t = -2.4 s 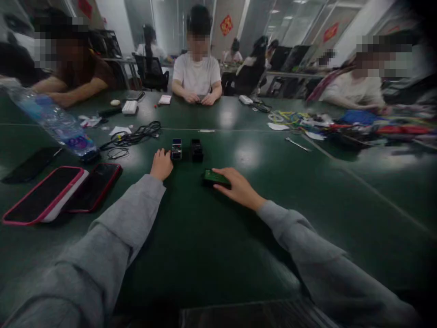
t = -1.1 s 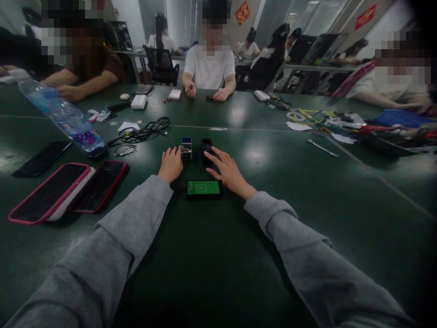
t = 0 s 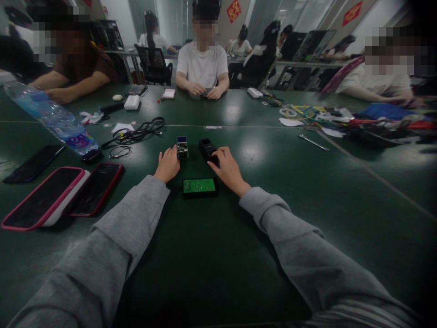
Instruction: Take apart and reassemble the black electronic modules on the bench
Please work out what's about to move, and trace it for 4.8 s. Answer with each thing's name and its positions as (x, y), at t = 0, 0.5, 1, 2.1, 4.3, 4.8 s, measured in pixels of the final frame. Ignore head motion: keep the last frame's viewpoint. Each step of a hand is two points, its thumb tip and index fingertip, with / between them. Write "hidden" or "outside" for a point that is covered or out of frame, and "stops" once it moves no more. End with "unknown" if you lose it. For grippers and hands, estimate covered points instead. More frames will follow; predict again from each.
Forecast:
green circuit board with small display: (182, 148) (183, 148) (184, 148) (189, 150) (188, 150) (196, 151)
left hand: (176, 159)/(177, 146) (178, 158)/(177, 140) (179, 161)/(189, 147) (179, 160)/(188, 142) (182, 159)/(186, 150) (191, 165)/(196, 155)
right hand: (211, 161)/(212, 156) (212, 161)/(214, 155) (212, 160)/(214, 155) (220, 151)/(225, 152) (335, 195)/(354, 169) (201, 167)/(199, 153)

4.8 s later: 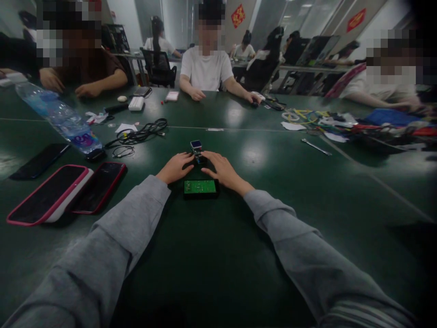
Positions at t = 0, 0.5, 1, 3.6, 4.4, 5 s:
green circuit board with small display: (198, 152) (208, 157) (210, 155) hidden hidden (211, 157)
right hand: (202, 169)/(201, 154) (215, 159)/(213, 154) (217, 157)/(214, 152) unknown

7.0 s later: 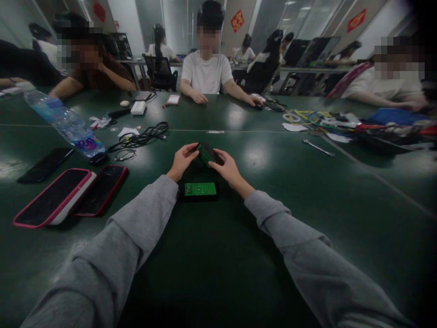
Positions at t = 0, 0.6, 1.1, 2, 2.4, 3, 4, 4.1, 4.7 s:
black plastic module casing: (209, 154) (213, 152) (214, 153) (227, 144) (222, 152) (220, 153) (220, 157) stops
black plastic module casing: (201, 192) (201, 192) (201, 192) (201, 192) (201, 192) (201, 192) (204, 190) (207, 188) (217, 183)
green circuit board with small display: (200, 189) (200, 189) (200, 189) (200, 189) (200, 189) (200, 189) (203, 186) (206, 184) (216, 180)
left hand: (198, 152)/(197, 144) (196, 153)/(197, 147) (197, 154)/(198, 148) (198, 156)/(201, 150) (201, 159)/(203, 150) (209, 172)/(209, 157) (202, 165)/(201, 157) (202, 165)/(201, 157) (207, 175)/(206, 166)
right hand: (209, 162)/(212, 149) (218, 164)/(213, 148) (215, 164)/(213, 150) (225, 155)/(231, 138) (220, 160)/(223, 147) (218, 159)/(220, 148) (208, 199)/(205, 179) (211, 197)/(208, 177) (218, 191)/(220, 176)

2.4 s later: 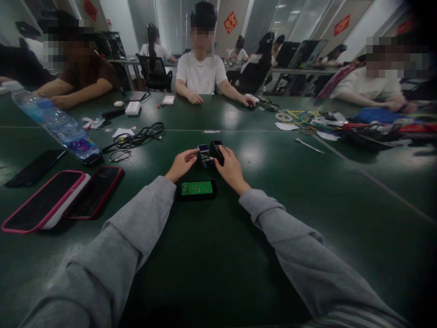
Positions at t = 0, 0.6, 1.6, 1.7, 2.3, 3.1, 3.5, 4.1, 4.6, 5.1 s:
green circuit board with small display: (205, 156) (203, 155) (197, 153) stops
black plastic module casing: (198, 191) (198, 191) (201, 189) (204, 187) (214, 182) (227, 165) (249, 150) (235, 152) stops
green circuit board with small display: (197, 188) (197, 188) (200, 185) (203, 183) (213, 179) (225, 162) hidden hidden hidden hidden
left hand: (198, 158)/(200, 150) (205, 172)/(205, 157) (199, 165)/(198, 157) (199, 165)/(197, 156) (204, 174)/(203, 165) (203, 173)/(201, 159) (201, 168)/(199, 161) (199, 167)/(200, 164) (198, 166)/(199, 164) (201, 169)/(203, 156)
right hand: (216, 159)/(219, 146) (215, 158)/(216, 148) (206, 198)/(202, 178) (208, 195)/(205, 176) (215, 190)/(216, 174) (232, 169)/(236, 158) (250, 158)/(256, 145) (231, 164)/(232, 152) (230, 162)/(234, 148) (217, 165)/(212, 155)

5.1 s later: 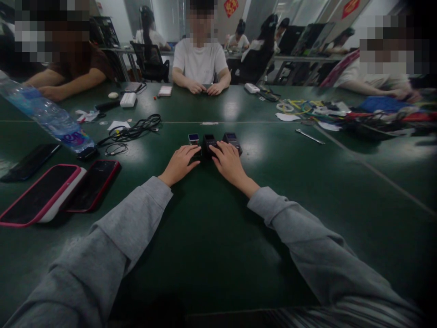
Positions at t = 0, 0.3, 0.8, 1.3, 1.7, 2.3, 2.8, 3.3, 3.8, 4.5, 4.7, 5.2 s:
black plastic module casing: (232, 143) (232, 143) (232, 143) (224, 144) (222, 141) (238, 144) stops
left hand: (199, 162)/(201, 148) (193, 158)/(197, 151) (188, 157)/(192, 150) (189, 157)/(192, 150) (188, 157)/(192, 150) (189, 157)/(191, 150) (189, 157)/(191, 150) (189, 157)/(191, 150) (190, 157)/(191, 150) (197, 164)/(206, 153) stops
right hand: (214, 158)/(209, 147) (210, 156)/(204, 147) (213, 152)/(209, 142) (222, 150)/(226, 137) (221, 149)/(226, 131) (235, 147)/(242, 136) (208, 159)/(204, 147) (207, 162)/(201, 148) (220, 151)/(219, 142) (217, 155)/(216, 144) (217, 155)/(215, 144) (230, 145)/(232, 138)

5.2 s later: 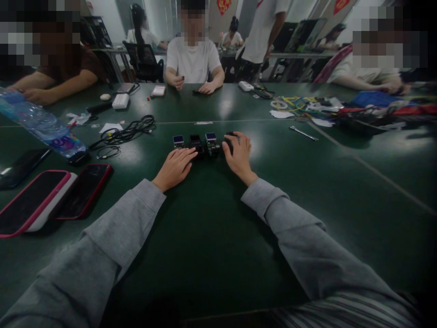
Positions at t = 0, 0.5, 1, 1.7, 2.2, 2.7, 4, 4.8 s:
left hand: (191, 164)/(198, 153) (186, 159)/(192, 150) (173, 151)/(180, 150) (182, 157)/(189, 153) (164, 151)/(171, 154) (170, 156)/(171, 150) stops
right hand: (223, 144)/(225, 137) (227, 149)/(224, 140) (228, 147)/(227, 138) (217, 152)/(214, 147) (229, 140)/(230, 136) (224, 150)/(229, 137) (228, 146)/(230, 138) (238, 140)/(236, 140)

